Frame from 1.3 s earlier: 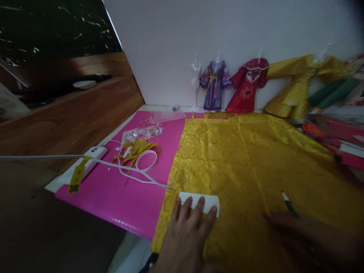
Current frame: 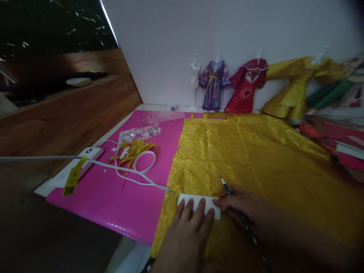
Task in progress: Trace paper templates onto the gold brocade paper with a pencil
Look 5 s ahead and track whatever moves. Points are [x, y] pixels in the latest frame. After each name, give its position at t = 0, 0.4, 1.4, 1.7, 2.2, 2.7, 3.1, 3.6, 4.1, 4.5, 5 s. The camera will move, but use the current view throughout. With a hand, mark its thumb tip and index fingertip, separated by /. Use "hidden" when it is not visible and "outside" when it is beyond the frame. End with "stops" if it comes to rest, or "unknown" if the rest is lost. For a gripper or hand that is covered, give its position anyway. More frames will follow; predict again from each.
green patterned pencil: [241, 216] [242, 215] [245, 211] [259, 205] [213, 170] [202, 169] [202, 169] [202, 169] [206, 170] [214, 169] [222, 170]
left hand: outside/[213, 211] [218, 272]/[211, 211] [225, 268]/[214, 208] [224, 269]/[217, 212] [213, 238]/[219, 211] [212, 232]/[220, 211] [213, 233]/[220, 211] [213, 233]/[219, 210] [215, 238]/[218, 211] [225, 269]/[217, 212] [226, 272]/[216, 212]

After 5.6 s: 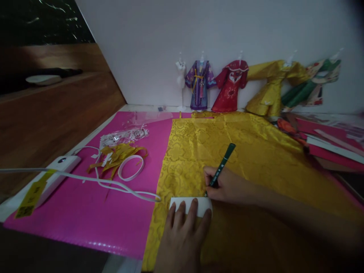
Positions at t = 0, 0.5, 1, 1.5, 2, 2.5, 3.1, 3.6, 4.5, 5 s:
green patterned pencil: [220, 168] [222, 168] [223, 168] [222, 168] [223, 167] [252, 181] [252, 186] [251, 189] [257, 203] [258, 207]
left hand: [221, 272]/[209, 211] [221, 271]/[208, 211] outside/[209, 212] [222, 272]/[209, 211] outside/[209, 211] outside/[208, 211] [219, 271]/[209, 211] [222, 271]/[209, 211] outside/[211, 211] outside/[211, 212]
right hand: [211, 193]/[210, 189] [213, 192]/[212, 188] [213, 192]/[214, 188] [214, 192]/[214, 187] [214, 192]/[214, 187] [221, 193]/[226, 193] [221, 195]/[226, 196] [223, 199]/[225, 198] [223, 211]/[226, 213] [223, 216]/[227, 220]

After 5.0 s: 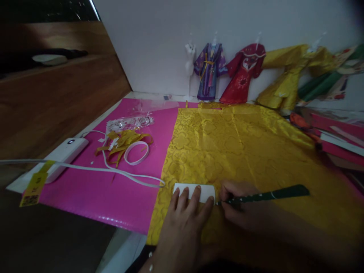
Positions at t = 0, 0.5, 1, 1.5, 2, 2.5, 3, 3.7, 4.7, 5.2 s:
green patterned pencil: [262, 196] [263, 174] [256, 177] [258, 183] [259, 192] [258, 193] [280, 198] [228, 187] [205, 137] [205, 139]
left hand: [226, 259]/[212, 199] [224, 258]/[211, 198] [223, 257]/[211, 199] [222, 254]/[211, 198] [220, 253]/[212, 199] [218, 256]/[212, 199] [220, 254]/[211, 199] [212, 231]/[212, 198] [203, 212]/[213, 199] [200, 215]/[210, 202]
right hand: [225, 203]/[228, 206] [227, 186]/[232, 188] [224, 185]/[228, 186] [226, 194]/[228, 194] [226, 202]/[228, 205] [226, 206]/[227, 206] [228, 182]/[221, 183] [219, 186]/[213, 186] [178, 153]/[182, 166] [186, 145]/[188, 159]

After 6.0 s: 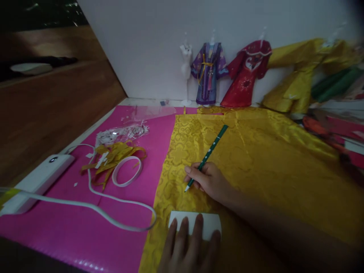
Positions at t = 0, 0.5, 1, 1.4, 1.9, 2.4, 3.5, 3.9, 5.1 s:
green patterned pencil: [206, 157] [207, 158] [208, 160] [212, 167] [195, 169] [178, 168] [162, 189] [162, 188] [163, 179]
left hand: [207, 251]/[217, 234] [209, 249]/[218, 234] [206, 248]/[218, 233] [215, 246]/[220, 231] [214, 250]/[219, 230] [208, 250]/[219, 232] [217, 248]/[219, 230] [217, 249]/[221, 230] [216, 246]/[221, 231]
right hand: [185, 168]/[186, 182] [183, 171]/[185, 186] [182, 175]/[187, 190] [181, 189]/[185, 190] [172, 194]/[180, 193] [161, 194]/[170, 193] [161, 220]/[163, 217] [161, 218]/[162, 216] [163, 204]/[164, 202]

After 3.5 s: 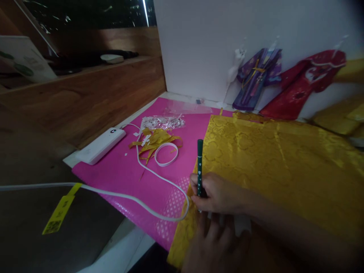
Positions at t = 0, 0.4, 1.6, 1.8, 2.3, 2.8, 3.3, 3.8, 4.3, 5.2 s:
green patterned pencil: [200, 174] [199, 173] [200, 166] [200, 166] [199, 164] [207, 162] [270, 227] [275, 251] [268, 257] [259, 254]
left hand: [243, 243]/[247, 228] [243, 244]/[249, 228] [240, 242]/[248, 229] [238, 242]/[247, 229] [232, 241]/[243, 230] [229, 235]/[240, 227] [231, 239]/[242, 225] outside/[242, 223] outside/[236, 234] [205, 210]/[219, 215]
right hand: [195, 200]/[200, 197] [195, 198]/[199, 196] [197, 188]/[200, 186] [198, 188]/[201, 185] [198, 187]/[199, 185] [198, 182]/[203, 179] [253, 214]/[246, 219] [260, 233]/[255, 241] [256, 231]/[254, 237] [254, 231]/[245, 233]

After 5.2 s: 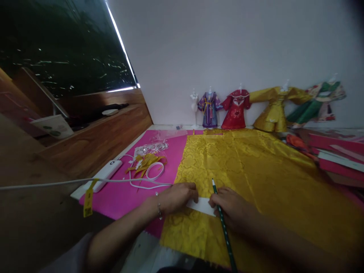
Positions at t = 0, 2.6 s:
green patterned pencil: [223, 223] [231, 201]
white paper template: [201, 206] [202, 198]
left hand: [186, 204]/[196, 205] [197, 205]/[198, 206]
right hand: [219, 209]/[213, 211] [220, 204]/[215, 203]

